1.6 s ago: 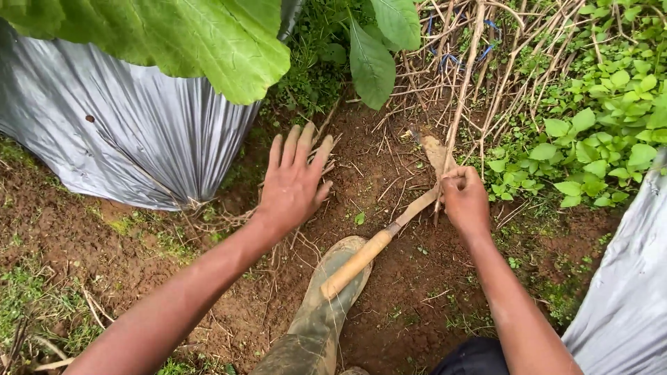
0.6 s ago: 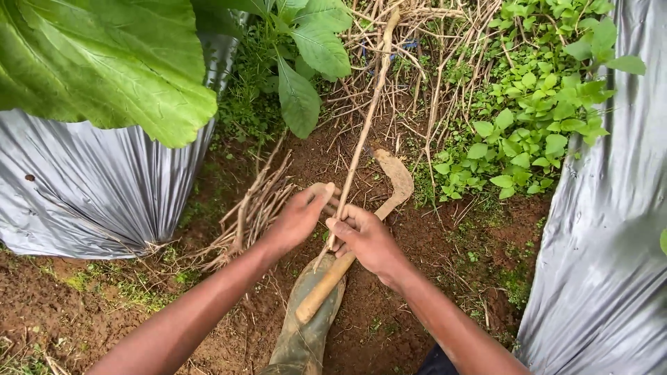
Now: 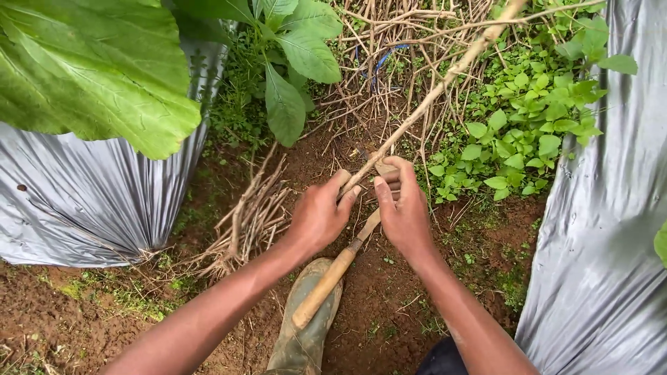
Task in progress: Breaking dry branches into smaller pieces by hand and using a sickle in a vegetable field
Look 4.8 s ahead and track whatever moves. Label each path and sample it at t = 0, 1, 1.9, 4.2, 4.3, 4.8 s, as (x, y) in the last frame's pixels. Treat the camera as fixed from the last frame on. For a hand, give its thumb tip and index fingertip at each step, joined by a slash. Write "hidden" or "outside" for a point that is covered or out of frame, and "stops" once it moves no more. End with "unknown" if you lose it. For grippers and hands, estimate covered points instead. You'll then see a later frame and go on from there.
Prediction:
thick dry branch with root end: (443, 85) (415, 163) (405, 186) (388, 172) stops
left hand: (350, 198)/(352, 194) (308, 197)/(296, 194) (305, 194)/(311, 191) (268, 272)/(254, 281) (277, 262)/(267, 279) (280, 249)/(275, 237)
right hand: (381, 184)/(381, 168) (366, 177)/(373, 167) (375, 183)/(368, 182) (381, 173)/(376, 154) stops

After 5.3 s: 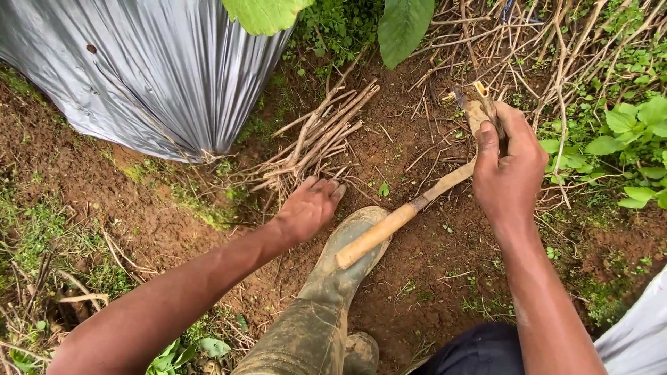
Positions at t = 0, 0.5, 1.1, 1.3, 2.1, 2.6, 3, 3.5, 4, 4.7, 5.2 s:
thick dry branch with root end: (498, 127) (474, 157) (451, 159) (451, 170) (462, 161) (439, 127) (434, 98) (450, 123) (431, 118) (439, 130) (449, 135)
thin dry twig: hidden hidden hidden hidden (517, 42) (585, 36) stops
left hand: (315, 201)/(317, 187) (355, 194)/(350, 197) (396, 151)/(400, 175) (406, 180)/(413, 188) (406, 179)/(415, 188) (384, 176)/(387, 184) (371, 165)/(367, 166) (378, 180)/(381, 166) (364, 168)/(370, 162) (375, 175)/(371, 164) (375, 187)/(378, 172)
right hand: (489, 124)/(489, 103) (444, 139)/(434, 134) (415, 163)/(403, 146) (440, 147)/(439, 129) (475, 170)/(471, 158) (535, 137)/(524, 140) (511, 139)/(495, 131) (505, 138)/(562, 81) (514, 141)/(516, 110) (478, 156)/(514, 99) (486, 125)/(498, 115)

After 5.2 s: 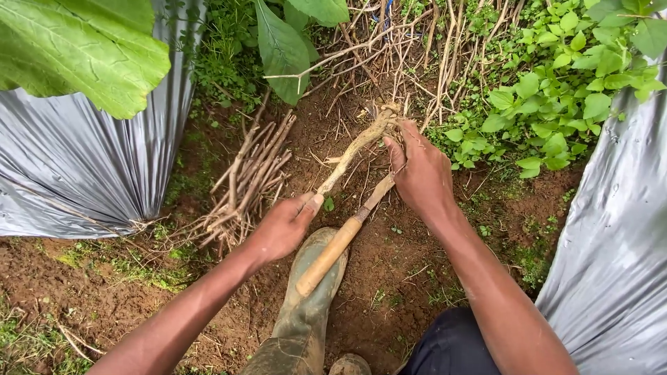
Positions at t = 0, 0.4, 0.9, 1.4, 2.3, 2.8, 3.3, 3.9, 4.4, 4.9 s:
thick dry branch with root end: (349, 155) (345, 152) (344, 154) (253, 175) (260, 167) (252, 187) stops
thin dry twig: (449, 44) (449, 44) (449, 44) (449, 44) (437, 61) (408, 103) (385, 81) (377, 142) (385, 152) (361, 147)
left hand: (310, 213)/(313, 197) (297, 199)/(304, 185) (300, 202)/(309, 198) (234, 220)/(230, 235) (262, 200)/(254, 155) (308, 182)/(307, 158) (339, 164)/(353, 163) (296, 163)/(306, 157) (352, 197)/(362, 201) (359, 169)/(357, 176)
right hand: (382, 138)/(395, 125) (396, 146)/(401, 130) (405, 143)/(409, 125) (416, 134)/(411, 130) (407, 143)/(399, 138) (337, 208)/(324, 184) (322, 225)/(292, 206) (387, 150)/(393, 135) (405, 140)/(391, 151) (388, 144)/(364, 146)

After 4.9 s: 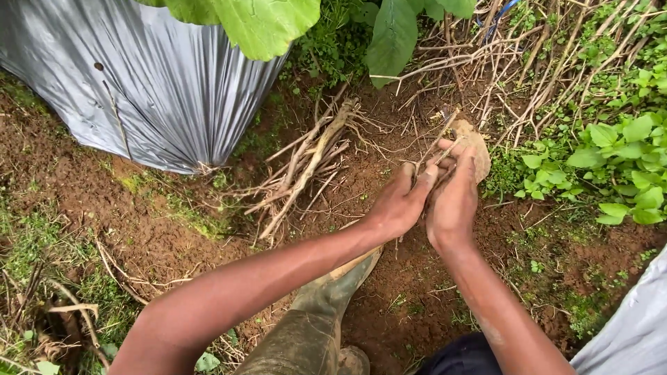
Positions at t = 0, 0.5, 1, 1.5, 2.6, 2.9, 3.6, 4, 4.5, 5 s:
thin dry twig: (431, 149) (417, 163) (294, 119) hidden hidden hidden hidden hidden hidden hidden
pale forked dry twig: (440, 64) (440, 64) (440, 64) (440, 64) (484, 32) (490, 40) (510, 111) (509, 121) (504, 108) (504, 77)
left hand: (433, 169)/(419, 176) (395, 194)/(396, 194) (298, 150)/(282, 140) (434, 180)/(442, 157) (467, 47)/(446, 65) (460, 72)/(460, 83) (455, 115)/(463, 124) (466, 131)/(457, 132) (461, 118)/(453, 120) (460, 124)/(458, 128)
right hand: (469, 152)/(437, 148) (463, 158)/(439, 143) (491, 153)/(479, 140) outside (542, 233)/(536, 225) (528, 232)/(518, 222) (571, 155)/(571, 131) (575, 140)/(566, 126) (563, 145)/(551, 140) (550, 143)/(539, 133)

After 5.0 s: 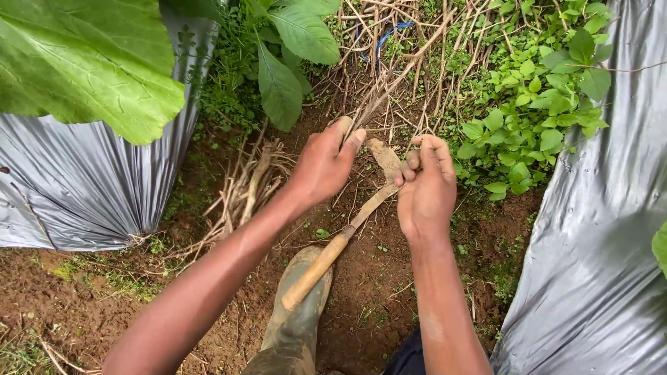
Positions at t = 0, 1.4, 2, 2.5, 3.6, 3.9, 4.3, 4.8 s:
sickle with wooden handle: (356, 222) (356, 222) (356, 222) (356, 222) (402, 203) (440, 206) (434, 170) (389, 231)
pale forked dry twig: (373, 105) (236, 175) hidden hidden hidden hidden hidden hidden
left hand: (355, 147)/(357, 151) (258, 221)/(249, 188) (278, 245)/(291, 227) (374, 193)/(358, 169) (348, 162)/(335, 143) (349, 147)/(327, 119) (367, 187)/(365, 160) (349, 193)/(351, 172)
right hand: (430, 147)/(419, 142) (362, 175)/(353, 162) (413, 157)/(407, 147) (437, 146)/(422, 144) (399, 195)/(391, 194) (443, 195)/(423, 195) (433, 173)/(418, 171) (388, 226)/(381, 222)

